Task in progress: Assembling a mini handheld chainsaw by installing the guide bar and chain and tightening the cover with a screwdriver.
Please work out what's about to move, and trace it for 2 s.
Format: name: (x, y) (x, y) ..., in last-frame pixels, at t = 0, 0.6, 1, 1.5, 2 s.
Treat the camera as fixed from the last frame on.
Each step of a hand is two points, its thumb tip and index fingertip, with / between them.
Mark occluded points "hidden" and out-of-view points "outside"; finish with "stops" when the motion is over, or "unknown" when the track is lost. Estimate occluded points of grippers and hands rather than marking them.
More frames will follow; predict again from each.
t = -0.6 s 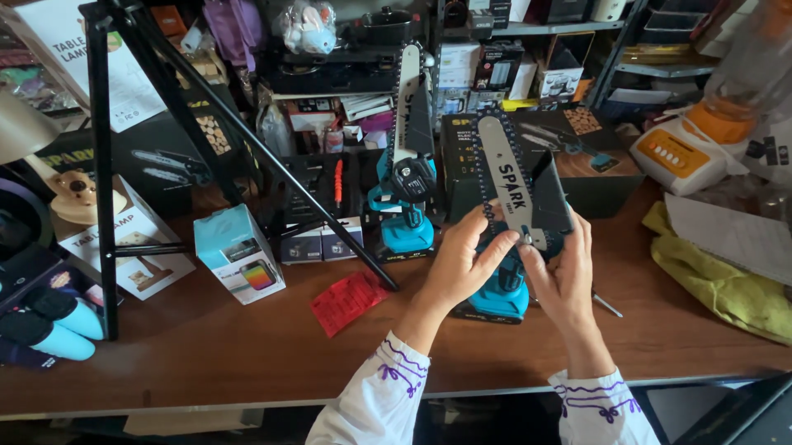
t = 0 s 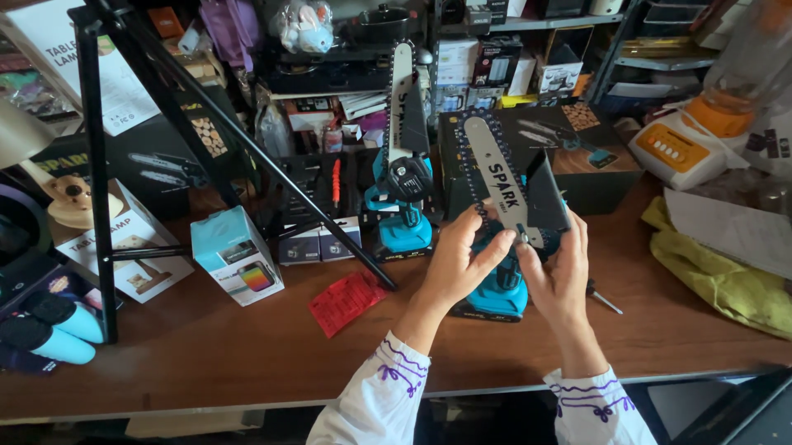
right hand: (519, 246)/(554, 206) (521, 247)/(553, 208) (524, 250)/(552, 209) (532, 258)/(550, 208) (534, 267)/(551, 214)

